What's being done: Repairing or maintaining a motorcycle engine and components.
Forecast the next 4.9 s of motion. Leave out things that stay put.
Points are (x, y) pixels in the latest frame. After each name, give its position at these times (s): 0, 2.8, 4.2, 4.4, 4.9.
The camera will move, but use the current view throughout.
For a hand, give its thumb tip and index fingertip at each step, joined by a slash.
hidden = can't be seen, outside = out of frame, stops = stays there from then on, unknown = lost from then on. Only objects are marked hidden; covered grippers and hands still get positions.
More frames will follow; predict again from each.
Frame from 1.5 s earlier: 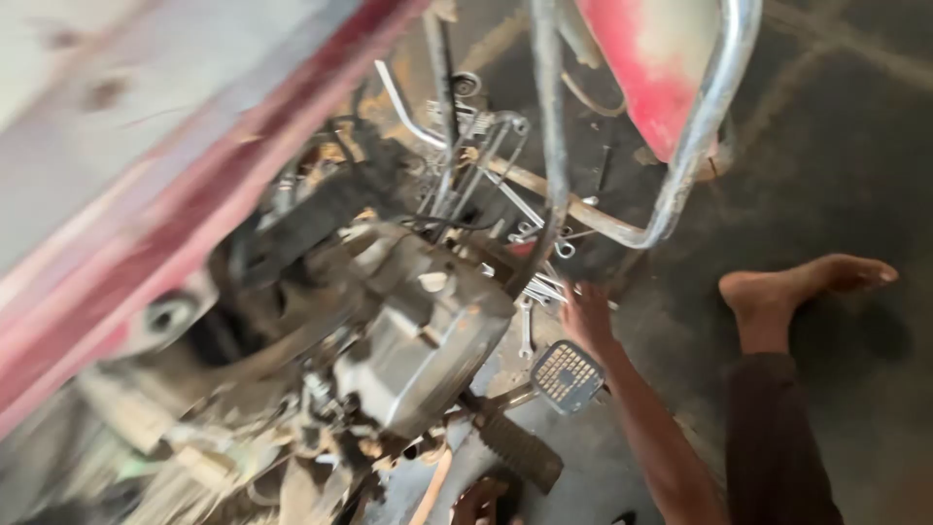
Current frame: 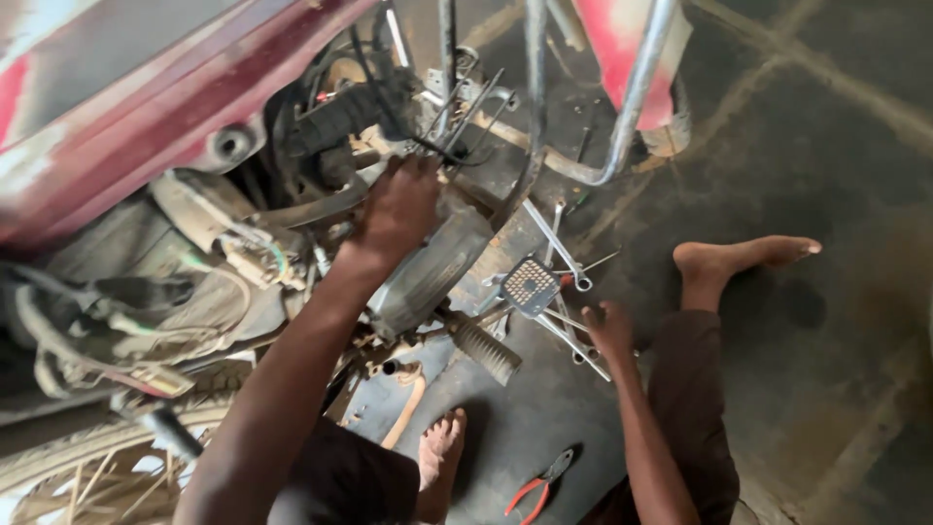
orange oil dipstick with cap: hidden hidden (489, 219) (486, 196) (486, 185)
left hand: (438, 192)/(431, 171) (515, 235)/(471, 233) (495, 448)/(455, 379) (472, 446)/(426, 392) (467, 462)/(415, 390)
right hand: (585, 311)/(602, 305) outside/(511, 492) (485, 227)/(487, 215) (475, 214)/(480, 192) (504, 181)/(478, 170)

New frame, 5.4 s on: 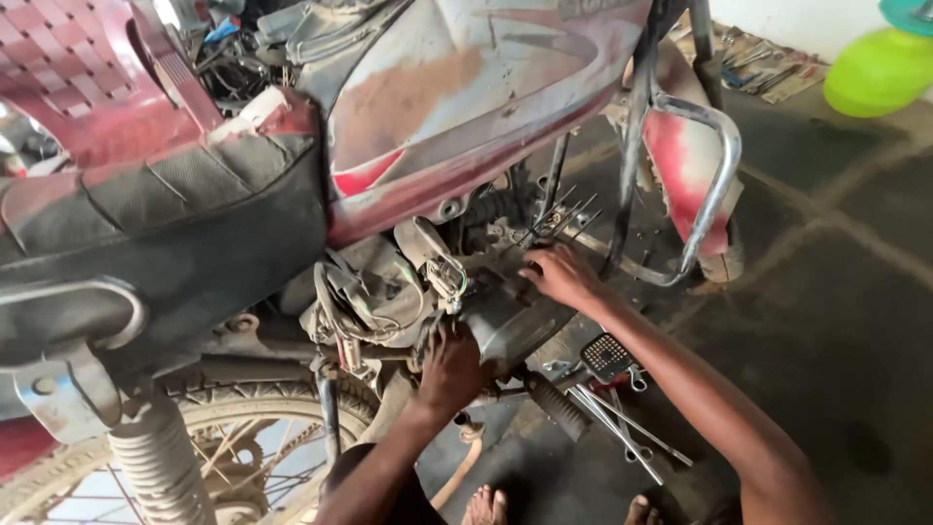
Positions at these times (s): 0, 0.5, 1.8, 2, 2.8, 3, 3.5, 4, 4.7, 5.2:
orange oil dipstick with cap: (528, 271) (534, 271) (543, 263) (545, 259) (613, 223) (656, 245) (699, 425) (703, 521) (653, 475) hidden
left hand: (505, 364)/(468, 317) (493, 343)/(467, 331) (465, 336)/(456, 336) (464, 338)/(455, 337) (467, 330)/(459, 332) (463, 328)/(461, 334) (471, 342)/(464, 346) (464, 344)/(451, 335) (503, 356)/(480, 338) (458, 338)/(447, 332)
right hand: (524, 276)/(529, 259) (523, 276)/(529, 250) (529, 276)/(524, 252) (533, 260)/(526, 250) (645, 212)/(644, 192) (705, 234)/(701, 222) (694, 394)/(692, 390) (702, 472)/(705, 470) (624, 280)/(631, 275) (467, 288)/(474, 287)

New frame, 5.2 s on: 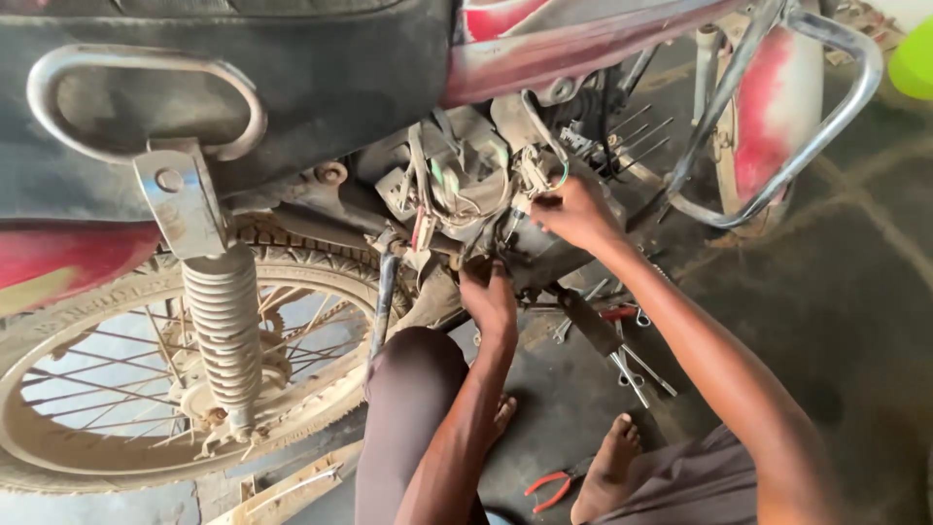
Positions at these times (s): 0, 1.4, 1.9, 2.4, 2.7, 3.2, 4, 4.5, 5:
left hand: (498, 261)/(485, 253) (506, 253)/(494, 237) (507, 248)/(498, 237) (504, 248)/(495, 236) (503, 248)/(496, 231) (525, 229)/(511, 221) (544, 210)/(528, 198) (537, 211)/(531, 206) (572, 218)/(563, 225)
right hand: (525, 207)/(530, 209) (600, 185)/(601, 165) (699, 156)/(704, 141) (815, 187)/(823, 177) (753, 236)/(766, 218) (734, 224)/(753, 194) (686, 230)/(702, 200) (690, 229)/(714, 196) (690, 231)/(721, 201)

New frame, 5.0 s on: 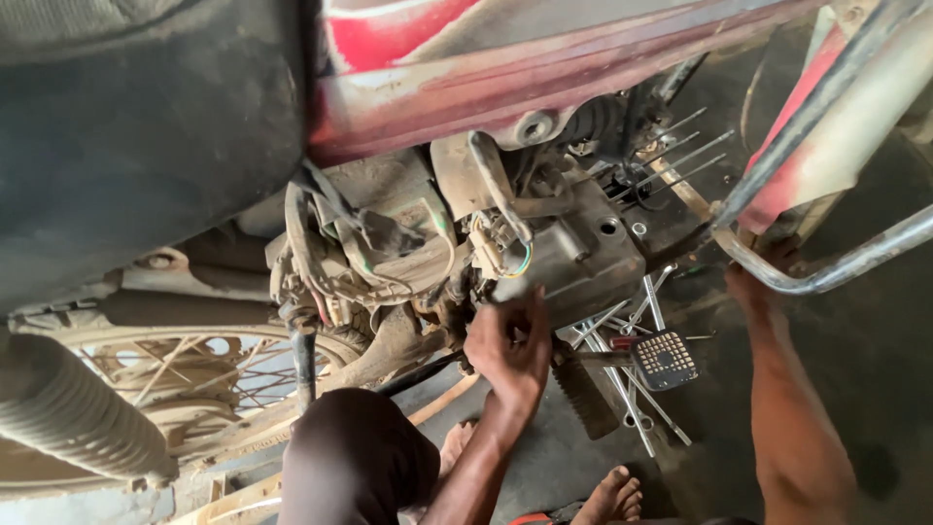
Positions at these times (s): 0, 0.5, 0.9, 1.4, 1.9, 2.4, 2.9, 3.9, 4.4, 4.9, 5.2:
left hand: (539, 292)/(525, 301) (538, 290)/(513, 272) (510, 269)/(503, 273) (503, 274)/(501, 269) (505, 269)/(498, 257) (509, 267)/(502, 255) (509, 264)/(498, 257) (505, 271)/(500, 258) (488, 275)/(486, 270) (498, 285)/(492, 284) (497, 291)/(500, 273)
right hand: (732, 258)/(778, 227) (746, 250)/(763, 215) (741, 266)/(782, 234) (741, 260)/(780, 233) (744, 261)/(783, 233) (744, 266)/(792, 231) (743, 267)/(790, 233) (830, 234)/(883, 218) unknown

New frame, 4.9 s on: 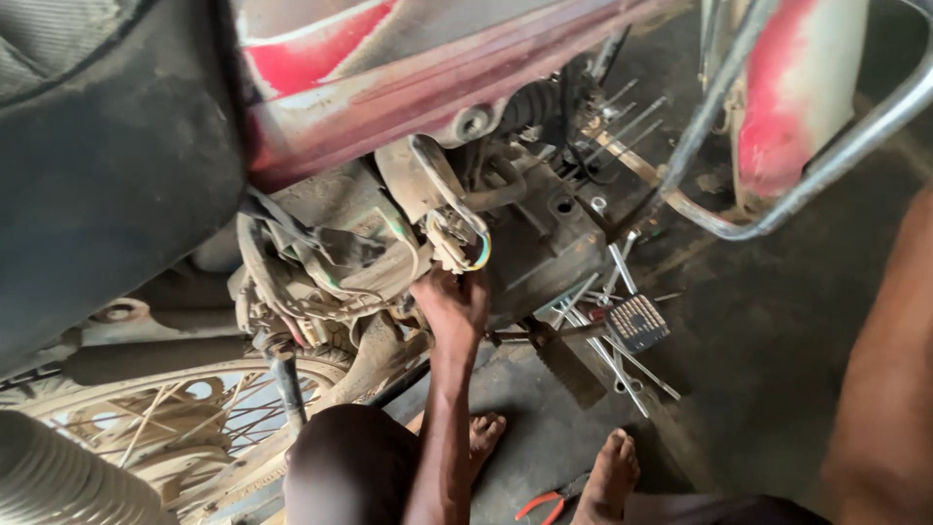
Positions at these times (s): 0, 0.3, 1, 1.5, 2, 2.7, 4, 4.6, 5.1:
left hand: (474, 265)/(468, 264) (474, 270)/(474, 252) (471, 272)/(464, 253) (470, 272)/(467, 266) (480, 298)/(466, 298) (473, 293)/(464, 303) (442, 314)/(433, 299) (449, 314)/(447, 302) (445, 316)/(443, 301)
right hand: (930, 156)/outside (624, 124)/(615, 99) (533, 97)/(536, 84) (532, 97)/(533, 83) (528, 119)/(528, 109) (524, 139)/(539, 153) (471, 295)/(447, 286) (472, 285)/(449, 285) (481, 284)/(453, 286)

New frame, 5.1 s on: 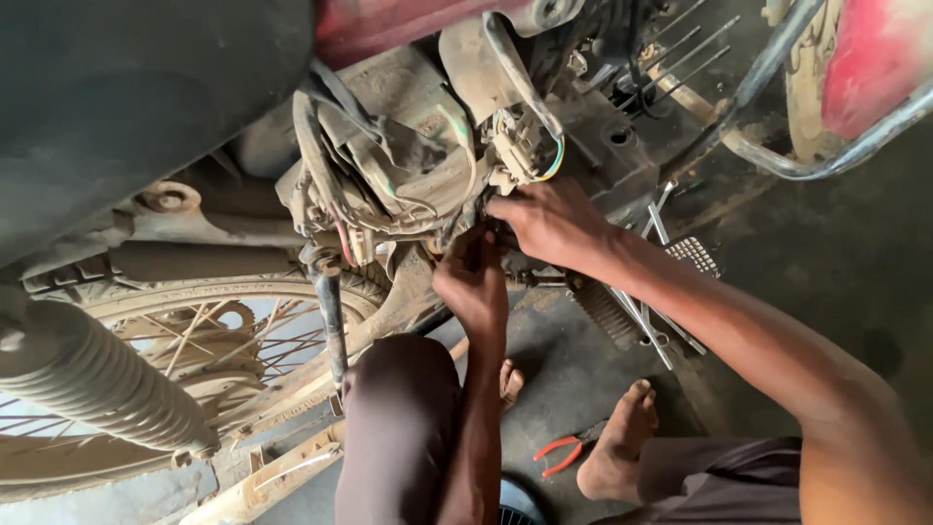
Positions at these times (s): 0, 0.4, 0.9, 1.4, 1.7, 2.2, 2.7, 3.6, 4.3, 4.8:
left hand: (488, 236)/(486, 222) (498, 238)/(507, 245) (506, 261)/(509, 250) (510, 247)/(497, 220) (510, 247)/(479, 221) (483, 235)/(479, 212) (486, 229)/(488, 211) (494, 233)/(491, 213) (491, 236)/(489, 219) (496, 231)/(482, 210)
right hand: (523, 211)/(494, 212) (524, 219)/(492, 207) (514, 223)/(496, 214) (526, 220)/(493, 203) (517, 219)/(508, 205) (532, 218)/(492, 209) (527, 211)/(493, 201) (521, 203)/(494, 182) stops

